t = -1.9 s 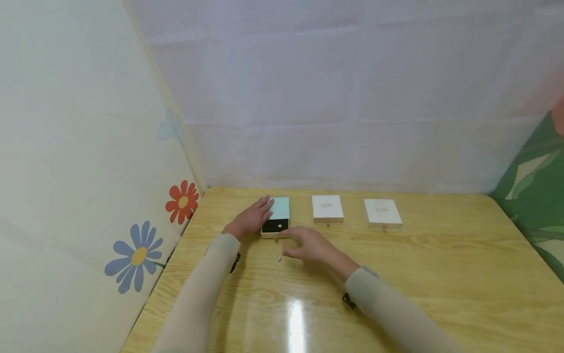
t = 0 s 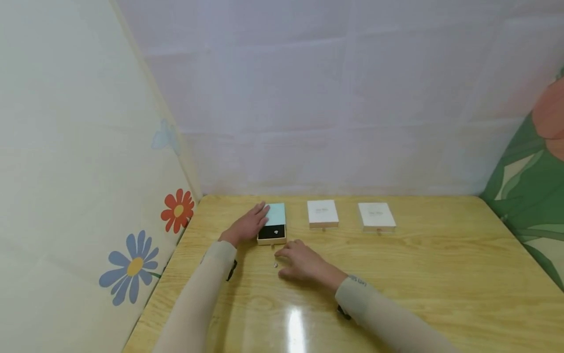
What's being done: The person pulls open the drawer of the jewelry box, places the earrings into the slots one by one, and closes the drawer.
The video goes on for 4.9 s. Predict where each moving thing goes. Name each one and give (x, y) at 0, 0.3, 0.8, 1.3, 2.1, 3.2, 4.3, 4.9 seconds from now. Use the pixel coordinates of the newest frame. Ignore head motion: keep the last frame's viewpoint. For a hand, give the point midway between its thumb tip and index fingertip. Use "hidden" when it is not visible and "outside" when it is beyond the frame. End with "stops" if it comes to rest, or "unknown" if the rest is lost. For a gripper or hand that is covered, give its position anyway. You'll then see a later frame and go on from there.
small silver earring: (276, 265) (276, 265) (276, 265) (276, 265) (276, 265) (276, 265) (272, 262) (271, 253)
right hand: (280, 268) (280, 269) (279, 269) (279, 270) (278, 270) (279, 273) (276, 264) (275, 255)

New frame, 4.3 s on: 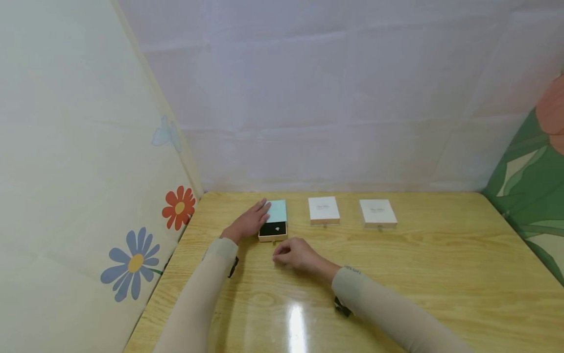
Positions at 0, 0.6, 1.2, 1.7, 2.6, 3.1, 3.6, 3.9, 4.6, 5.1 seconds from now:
small silver earring: (273, 259) (272, 250) (271, 239) (271, 235) (268, 230) stops
right hand: (277, 261) (276, 252) (275, 242) (274, 237) (272, 233) (271, 232) (271, 233) (271, 232) (273, 234) (273, 236)

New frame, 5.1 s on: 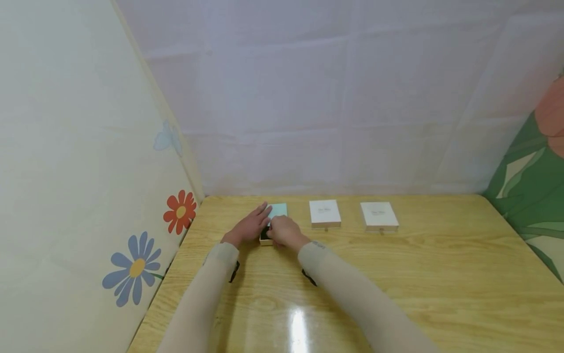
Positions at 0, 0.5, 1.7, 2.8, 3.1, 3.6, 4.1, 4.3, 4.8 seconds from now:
right hand: (275, 239) (273, 236) (275, 232) (280, 226) (281, 231) (280, 245) (278, 250) stops

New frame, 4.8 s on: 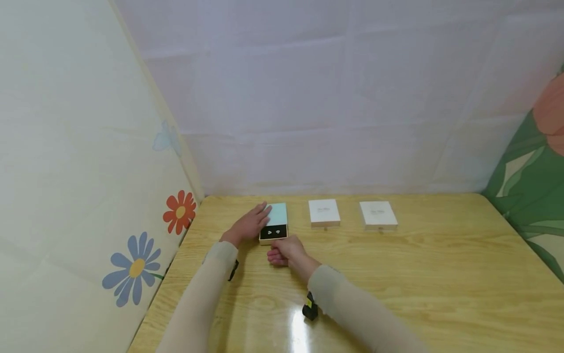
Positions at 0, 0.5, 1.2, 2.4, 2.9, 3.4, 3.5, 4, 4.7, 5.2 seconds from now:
right hand: (274, 249) (274, 249) (273, 245) (273, 241) (273, 238) (274, 237) stops

